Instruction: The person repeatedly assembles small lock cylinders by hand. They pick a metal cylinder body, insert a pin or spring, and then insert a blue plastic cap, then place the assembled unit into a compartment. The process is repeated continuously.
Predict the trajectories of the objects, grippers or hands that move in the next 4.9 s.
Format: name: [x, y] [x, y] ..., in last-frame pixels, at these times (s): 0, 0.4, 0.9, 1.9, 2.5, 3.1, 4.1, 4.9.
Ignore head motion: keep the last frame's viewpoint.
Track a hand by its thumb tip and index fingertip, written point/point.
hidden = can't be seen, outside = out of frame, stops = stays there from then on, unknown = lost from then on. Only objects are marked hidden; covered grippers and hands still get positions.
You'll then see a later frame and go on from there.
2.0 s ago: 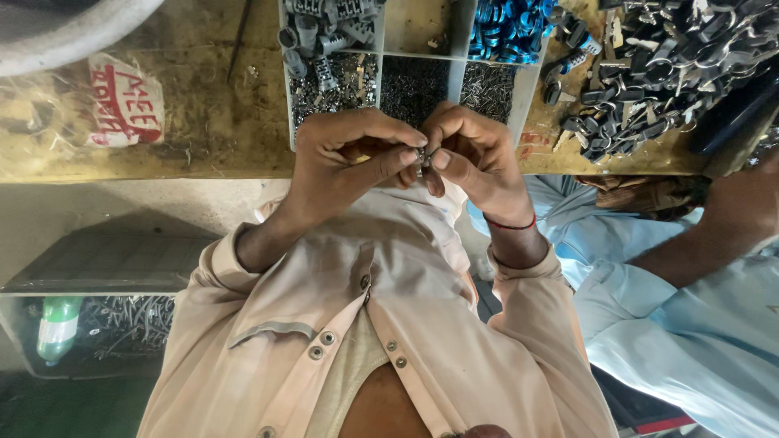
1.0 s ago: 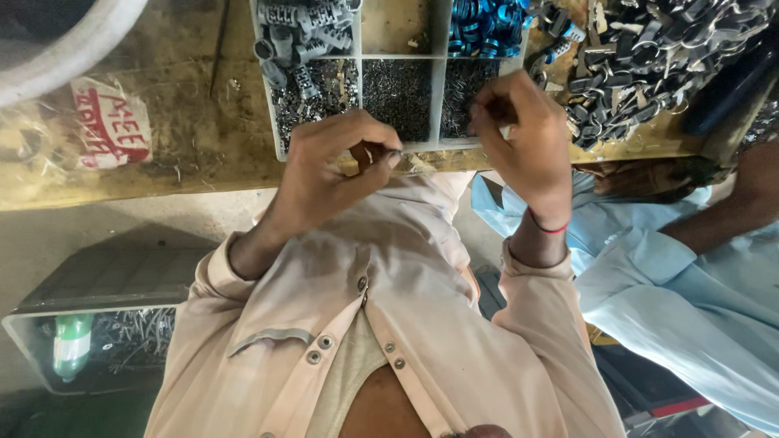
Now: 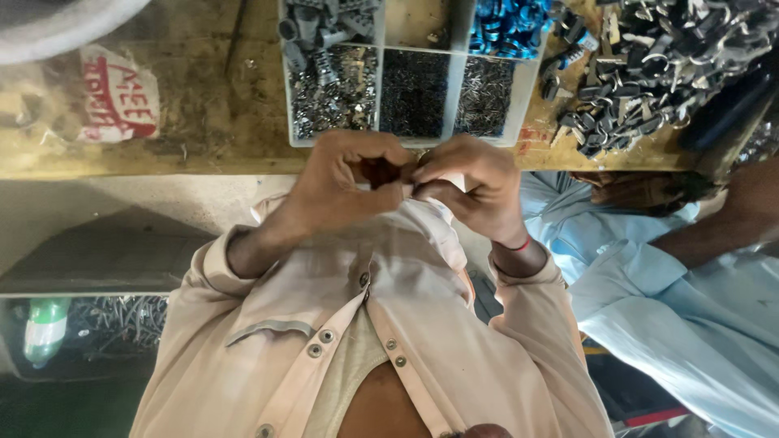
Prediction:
grey metal lock cylinder body: [326, 71] [325, 66] [404, 140] [411, 150] [412, 147] [437, 148] [432, 160] [425, 149]
blue cap: hidden hidden hidden hidden [527, 34] hidden [439, 164] [431, 147]
black-headed key set: [557, 73] [557, 73] [557, 73] [557, 73] [557, 73] [557, 73] [587, 110] [468, 129]
small metal shutter piece: [410, 183] [406, 206] [394, 153] hidden hidden hidden hidden hidden
left hand: [407, 189]/[411, 177] [398, 209]/[403, 203] [386, 159]/[386, 153] [403, 157]/[405, 140] [410, 156]/[409, 148] [406, 214]/[430, 165] [430, 170]/[446, 148] [428, 160]/[434, 131]
right hand: [419, 185]/[427, 166] [338, 89]/[348, 55] [409, 149]/[403, 122] [444, 138]/[446, 119] [529, 23]/[524, 11] [430, 178]/[431, 127] [577, 114]/[591, 92] [418, 182]/[461, 136]

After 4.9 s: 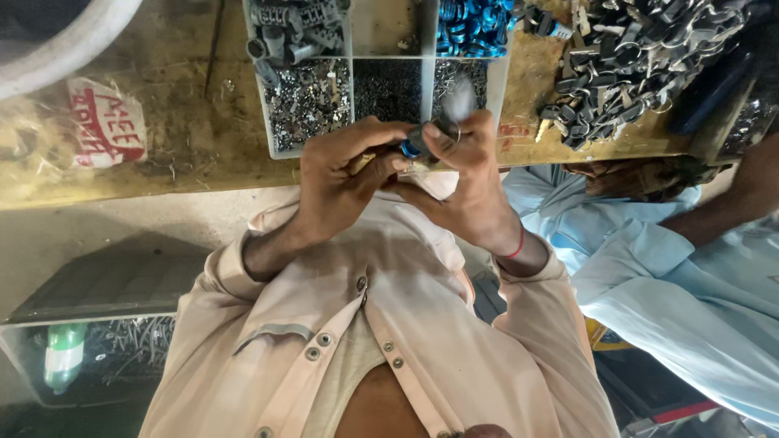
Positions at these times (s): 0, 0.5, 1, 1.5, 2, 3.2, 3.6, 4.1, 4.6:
small metal shutter piece: hidden hidden hidden [337, 132] [341, 124] [391, 150] [386, 147] [409, 151] [415, 145]
left hand: [407, 161]/[410, 132] [354, 147]/[360, 144] [311, 145]/[322, 118] [333, 131]/[315, 125] [332, 124]/[334, 113] [384, 152]/[385, 123] [381, 152]/[383, 137] [399, 155]/[402, 143] [404, 148]/[408, 138]
right hand: [402, 184]/[436, 135] [481, 182]/[479, 128] [394, 121]/[401, 112] [405, 115]/[404, 114] [411, 113]/[406, 111] [401, 152]/[415, 137] [446, 121]/[453, 113] [478, 113]/[477, 108] [423, 153]/[434, 141]

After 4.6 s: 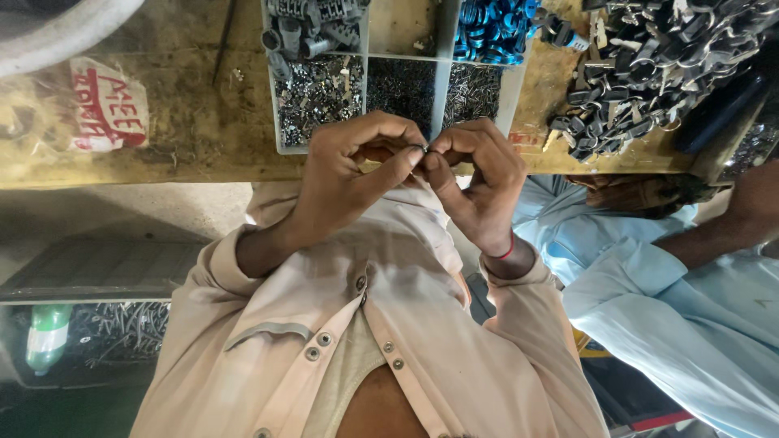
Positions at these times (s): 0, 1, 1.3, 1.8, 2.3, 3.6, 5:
grey metal lock cylinder body: hidden [380, 69] [404, 138] [399, 144] [401, 141] [414, 137] [404, 144]
blue cap: hidden hidden hidden hidden hidden [474, 128] [415, 149]
black-headed key set: [560, 32] [560, 32] [560, 32] [560, 32] [560, 32] [560, 32] [579, 58]
small metal shutter piece: [424, 148] [383, 155] [390, 142] hidden hidden hidden hidden
left hand: [414, 152]/[417, 141] [377, 161]/[382, 149] [384, 144]/[377, 141] [391, 148]/[379, 149] [388, 147]/[398, 136] [401, 152]/[418, 144] [405, 158]/[417, 133]
right hand: [430, 157]/[443, 146] [387, 63]/[387, 37] [416, 134]/[409, 116] [426, 145]/[407, 135] [505, 74]/[511, 60] [487, 132]/[484, 113] [594, 55]/[608, 44]

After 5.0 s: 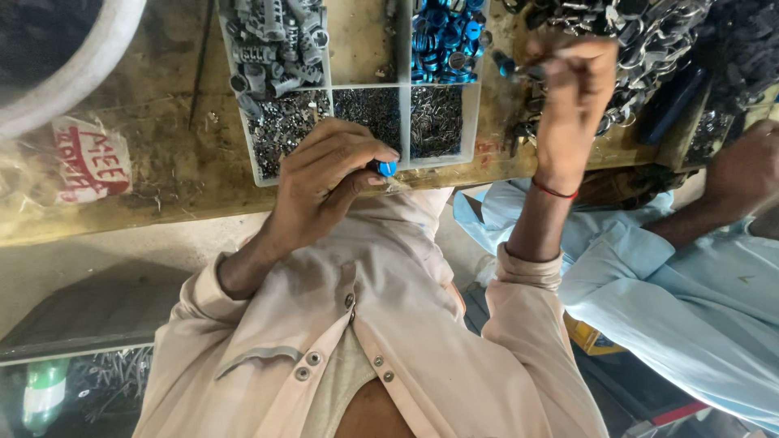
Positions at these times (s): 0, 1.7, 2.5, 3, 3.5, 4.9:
left hand: [380, 177]/[386, 153] [308, 148]/[301, 144] [310, 145]/[298, 142] [306, 144]/[296, 140] [307, 144]/[297, 138] [320, 147]/[320, 135]
right hand: [542, 66]/[552, 55] [377, 167]/[348, 158] [369, 169]/[348, 150] [340, 181]/[325, 153] [349, 187]/[341, 156] [383, 129]/[386, 117]

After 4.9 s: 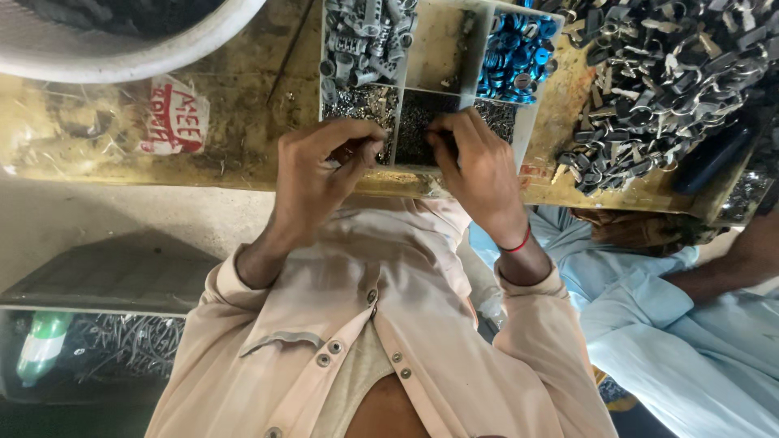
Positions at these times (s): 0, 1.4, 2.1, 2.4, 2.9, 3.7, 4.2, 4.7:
small metal shutter piece: [382, 141] [425, 182] [433, 175] [424, 165] [428, 171] [407, 212] [403, 180] [405, 177]
left hand: [378, 143]/[381, 131] [416, 185]/[419, 175] [428, 177]/[429, 168] [416, 166]/[421, 164] [418, 171]/[421, 165] [401, 214]/[404, 208] [398, 181]/[397, 180] [406, 180]/[395, 179]
right hand: [437, 137]/[442, 126] [453, 169]/[461, 160] [482, 163]/[483, 158] [428, 176]/[442, 172] [431, 177]/[443, 172] [364, 126]/[361, 101] [426, 173]/[420, 152] [422, 174]/[422, 159]

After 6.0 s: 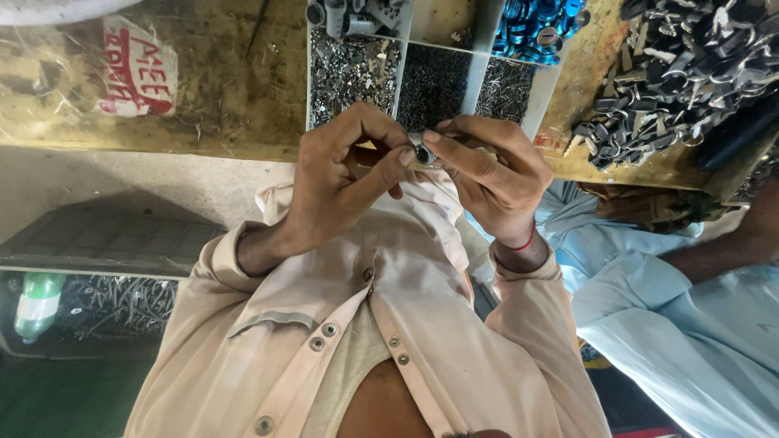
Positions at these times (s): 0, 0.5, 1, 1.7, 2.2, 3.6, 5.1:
grey metal lock cylinder body: [422, 148] [425, 155] [424, 165] [422, 170] [425, 174] [418, 184] [441, 143]
small metal shutter piece: [413, 151] [415, 156] [413, 166] [412, 165] [413, 171] [407, 182] hidden
left hand: [404, 152]/[396, 145] [406, 155]/[401, 150] [404, 170]/[394, 168] [406, 168]/[397, 162] [405, 177]/[398, 170] [396, 185]/[388, 182] [424, 169]/[432, 155]
right hand: [435, 149]/[435, 137] [421, 167]/[438, 138] [415, 170]/[436, 144] [417, 175]/[433, 152] [418, 179]/[434, 157] [409, 195]/[425, 165] [478, 149]/[473, 130]

